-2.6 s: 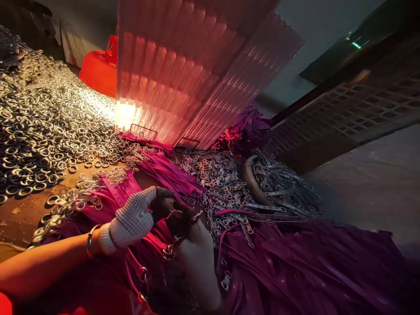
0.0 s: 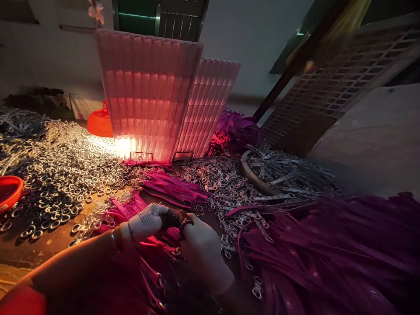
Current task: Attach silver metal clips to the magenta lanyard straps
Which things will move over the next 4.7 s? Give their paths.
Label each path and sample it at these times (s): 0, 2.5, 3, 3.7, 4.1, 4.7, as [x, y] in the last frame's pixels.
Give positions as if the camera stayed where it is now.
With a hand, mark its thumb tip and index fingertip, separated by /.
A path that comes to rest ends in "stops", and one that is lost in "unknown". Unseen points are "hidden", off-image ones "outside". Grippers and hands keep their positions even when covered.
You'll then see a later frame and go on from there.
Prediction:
handful of silver metal rings: hidden hidden hidden [131, 177] [166, 200] [161, 204]
bunch of silver metal clips: hidden hidden hidden [228, 184] [183, 197] [190, 200]
right hand: [190, 231]/[181, 228] [200, 254]/[193, 250] [247, 216]/[240, 212] [229, 190]/[222, 186] [180, 203]/[172, 187] [180, 203]/[173, 196]

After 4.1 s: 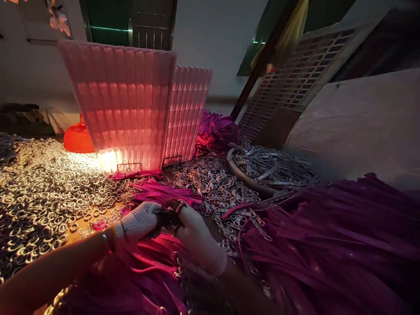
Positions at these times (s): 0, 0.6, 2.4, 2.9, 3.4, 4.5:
handful of silver metal rings: [159, 220] [154, 227] hidden hidden hidden hidden
bunch of silver metal clips: [178, 214] [185, 217] [204, 224] [204, 224] [204, 228] [172, 231]
left hand: [168, 218]/[168, 225] [169, 218]/[163, 230] [196, 210]/[194, 215] [186, 203]/[186, 199] [189, 203]/[188, 205] [164, 239]/[165, 243]
right hand: [175, 221]/[164, 204] [175, 222]/[167, 215] [205, 233]/[199, 233] [204, 233]/[192, 219] [204, 233]/[191, 222] [183, 242]/[176, 239]

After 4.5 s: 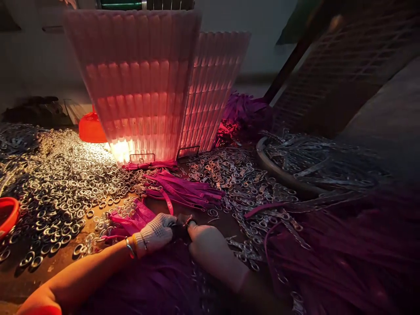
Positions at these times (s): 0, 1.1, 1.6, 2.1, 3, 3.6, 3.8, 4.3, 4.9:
handful of silver metal rings: hidden [174, 231] [174, 232] [175, 229] [174, 233] [182, 222] [185, 225] [187, 240] [197, 233]
bunch of silver metal clips: hidden hidden hidden [271, 199] [199, 212] [209, 216] [213, 222] [210, 237] [216, 242]
left hand: [178, 232]/[179, 236] [184, 212]/[192, 213] [184, 210]/[191, 216] [179, 206]/[193, 218] [186, 227]/[191, 226] [197, 223]/[200, 218] [201, 226]/[202, 219] [208, 240]/[198, 248] [211, 222]/[208, 231]
right hand: [198, 237]/[191, 233] [277, 191]/[278, 189] unknown

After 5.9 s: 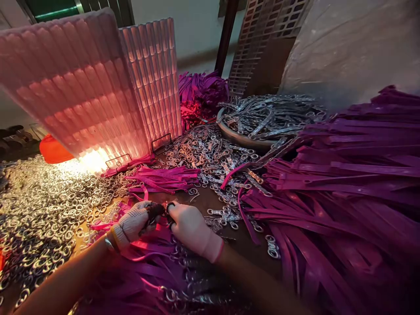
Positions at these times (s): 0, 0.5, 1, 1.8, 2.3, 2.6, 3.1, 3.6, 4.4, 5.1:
bunch of silver metal clips: hidden hidden hidden hidden hidden hidden [223, 186] [162, 220] [189, 219] [188, 223]
magenta lanyard strap: hidden hidden hidden [158, 216] [158, 216] [158, 216] [158, 216] [162, 216] [167, 215] [173, 212]
left hand: [161, 205]/[159, 217] [164, 217]/[161, 223] [163, 220]/[159, 228] [153, 203]/[157, 208] [151, 204]/[155, 204] [148, 203]/[157, 205] [151, 214]/[159, 209] [147, 210]/[151, 208] [156, 227]/[155, 228] unknown
right hand: [176, 219]/[170, 217] [178, 220]/[171, 217] [172, 227]/[170, 223] [200, 197]/[198, 192] [193, 166]/[190, 165] [231, 187]/[230, 184] [224, 186]/[220, 187] [158, 222]/[149, 215] [195, 221]/[193, 225] [193, 228]/[190, 231]

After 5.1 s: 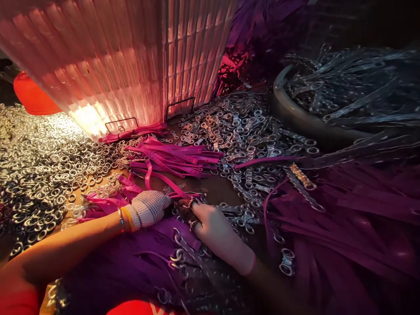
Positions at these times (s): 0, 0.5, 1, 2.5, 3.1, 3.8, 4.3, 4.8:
bunch of silver metal clips: [192, 213] [198, 205] [183, 203] [185, 196] [183, 206] [189, 207] [215, 193] [183, 191]
right hand: [197, 219]/[193, 222] [195, 209]/[184, 205] [180, 211]/[163, 199] [172, 193]/[170, 189] [174, 214]/[170, 200] [184, 216]/[184, 217] [214, 192]/[205, 189] [189, 198]/[174, 192]

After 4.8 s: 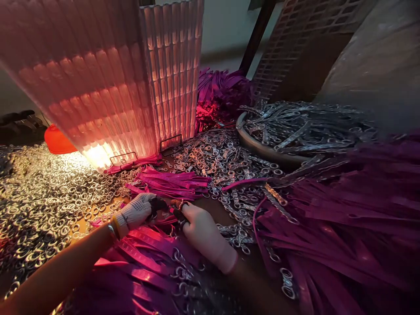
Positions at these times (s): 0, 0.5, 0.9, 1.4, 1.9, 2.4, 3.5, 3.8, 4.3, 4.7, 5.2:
bunch of silver metal clips: hidden hidden hidden hidden hidden [233, 183] [202, 221] [196, 220] [188, 226] [187, 228] [177, 217]
left hand: [163, 204]/[164, 211] [161, 223]/[164, 227] [164, 224]/[165, 229] [163, 227]/[167, 233] [165, 211]/[169, 217] [165, 211]/[171, 213] [173, 216]/[177, 215] [169, 225]/[180, 226] [168, 229]/[175, 232] [166, 210]/[173, 213] [166, 232]/[176, 218]
right hand: [186, 220]/[173, 215] [186, 226]/[178, 224] [179, 233]/[176, 228] [183, 233]/[179, 228] [208, 191]/[210, 188] [233, 183]/[232, 180] [200, 226]/[191, 216] [185, 226]/[179, 212] [196, 233]/[193, 232] [190, 236]/[186, 233] [176, 223]/[161, 210]

